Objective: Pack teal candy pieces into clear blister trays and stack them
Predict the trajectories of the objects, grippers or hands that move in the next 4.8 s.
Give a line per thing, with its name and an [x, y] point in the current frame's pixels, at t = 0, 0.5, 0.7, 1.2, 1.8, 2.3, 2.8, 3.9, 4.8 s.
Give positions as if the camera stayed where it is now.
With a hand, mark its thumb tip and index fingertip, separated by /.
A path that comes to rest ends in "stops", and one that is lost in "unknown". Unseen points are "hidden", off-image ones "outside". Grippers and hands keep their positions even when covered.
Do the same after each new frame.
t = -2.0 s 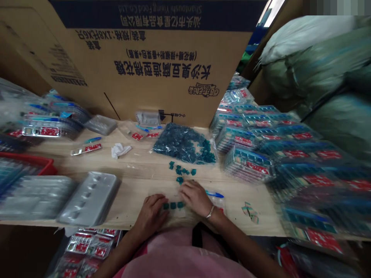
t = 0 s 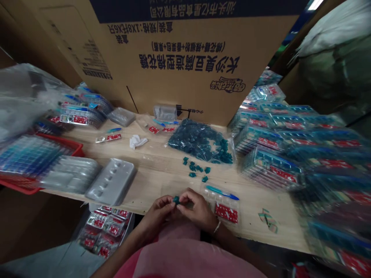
clear candy insert tray: hidden hidden hidden [183, 197] [185, 196] [185, 196] [171, 189] [181, 197] [223, 198]
teal candy piece: [176, 200] [170, 199] [170, 199] [173, 192] hidden hidden hidden [171, 195] hidden
teal candy piece: [205, 179] [205, 179] [205, 179] [203, 177] [201, 176] [176, 205] [165, 189] hidden hidden
left hand: [176, 204]/[177, 207] [167, 197]/[170, 196] [168, 200]/[171, 195] [175, 195]/[175, 191] [186, 183]/[187, 181] [177, 207]/[176, 210] [164, 192]/[166, 190] [164, 202]/[170, 195] [208, 192]/[210, 183]
right hand: [179, 206]/[181, 204] [174, 201]/[173, 201] [170, 204]/[170, 203] [208, 177]/[204, 177] [198, 180]/[197, 179] [177, 213]/[181, 208] [168, 191]/[165, 191] [198, 209]/[194, 203] [244, 208]/[247, 196]

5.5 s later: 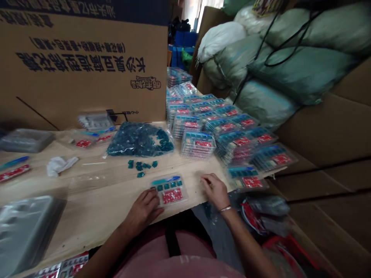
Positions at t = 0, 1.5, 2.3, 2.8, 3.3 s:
clear blister tray with blue stick and red packet: [170, 192] [169, 194] [169, 196] [170, 198] [169, 199]
left hand: [161, 208]/[162, 202] [159, 197]/[159, 200] [161, 210]/[159, 208] [157, 215]/[161, 203] [157, 223]/[164, 208]
right hand: [201, 180]/[197, 179] [177, 206]/[174, 208] [189, 202]/[183, 199] [181, 209]/[180, 201] [180, 217]/[179, 205]

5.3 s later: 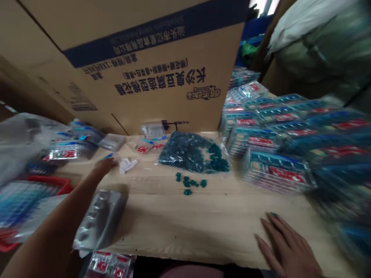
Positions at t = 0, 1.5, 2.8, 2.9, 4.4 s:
clear blister tray with blue stick and red packet: [106, 160] [186, 225] stops
teal candy piece: [188, 192] [181, 201] [196, 231] [196, 231] [212, 207]
left hand: [116, 161]/[116, 161] [176, 208]/[176, 201] [198, 237]/[195, 228] [198, 237]/[194, 229] [162, 202]/[159, 192]
right hand: [258, 242]/[260, 220] [186, 203]/[186, 204] [198, 236]/[199, 237] [199, 238]/[198, 239] [213, 212]/[215, 208]

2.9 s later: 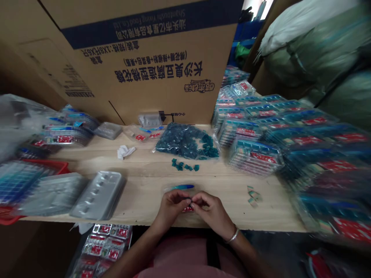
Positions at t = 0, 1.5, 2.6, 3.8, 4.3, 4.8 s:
clear candy insert tray: hidden hidden [161, 174] [161, 173] [153, 178] [156, 176]
teal candy piece: [190, 201] [204, 186] [168, 173] [166, 172] stops
teal candy piece: hidden hidden [174, 164] [173, 166] [157, 174] [158, 175]
left hand: [192, 203]/[189, 199] [159, 184]/[156, 175] [158, 184]/[155, 174] [161, 174]/[164, 174] [150, 183]/[152, 178] [154, 180]/[158, 175]
right hand: [193, 205]/[192, 206] [205, 188]/[206, 186] [174, 160]/[175, 163] [176, 168]/[172, 167] [158, 174]/[156, 175] [184, 166]/[181, 168]

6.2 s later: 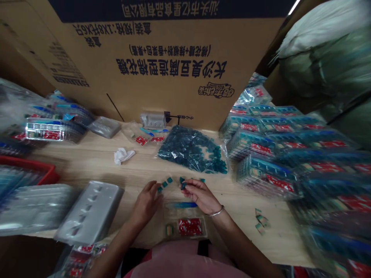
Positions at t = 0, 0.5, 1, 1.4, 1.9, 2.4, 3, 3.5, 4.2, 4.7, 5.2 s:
clear candy insert tray: [162, 186] [159, 189] [159, 189] [159, 189] [160, 190] [163, 188] [149, 195] [162, 186] [171, 193] [185, 211] [183, 210]
teal candy piece: [169, 180] [169, 182] [169, 182] [169, 182] [171, 182] [174, 182] [174, 182] [174, 182] [186, 190] hidden hidden
teal candy piece: [165, 184] [164, 185] [164, 185] [164, 185] [166, 185] [168, 185] [168, 184] [168, 184] [179, 192] hidden hidden
teal candy piece: [159, 188] [159, 190] [159, 190] [159, 190] [160, 190] [163, 188] [162, 187] [162, 186] [171, 193] hidden hidden
teal candy piece: [183, 186] [172, 203] [167, 210] [155, 208] [155, 194] [157, 191] [157, 189] [156, 188] [164, 194] hidden hidden
teal candy piece: hidden hidden hidden hidden hidden [184, 184] [164, 188] [150, 190] [156, 195] hidden hidden
left hand: [162, 193]/[165, 187] [173, 205]/[173, 200] [166, 208]/[166, 210] [153, 208]/[151, 204] [154, 198]/[156, 193] [161, 200]/[162, 196] [146, 205]/[145, 192] [144, 188]/[146, 186] [155, 191]/[152, 182] [167, 244]/[173, 231] [175, 238]/[174, 223]
right hand: [185, 186]/[183, 184] [174, 200]/[174, 201] [167, 210]/[169, 209] [156, 210]/[158, 209] [178, 188]/[173, 189] [185, 190]/[183, 186] [147, 199]/[147, 201] [179, 175]/[174, 174] [191, 183]/[189, 170] [212, 232]/[201, 230] [194, 219]/[189, 213]

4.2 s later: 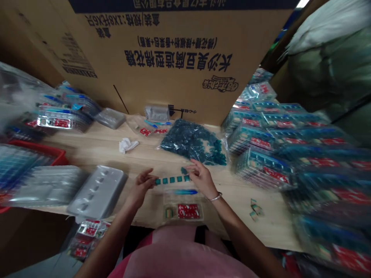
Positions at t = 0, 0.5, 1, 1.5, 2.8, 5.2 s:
clear blister tray with blue stick and red packet: [183, 205] [185, 207] [183, 204] [201, 203] hidden hidden
clear candy insert tray: [172, 180] [184, 195] [183, 196] [203, 196] hidden hidden
left hand: [157, 177]/[154, 170] [167, 223]/[172, 212] [174, 219]/[174, 207] [192, 209]/[192, 206] [253, 224]/[246, 210] unknown
right hand: [191, 172]/[189, 160] [208, 215]/[198, 213] [193, 204]/[187, 199] [196, 225]/[200, 196] unknown

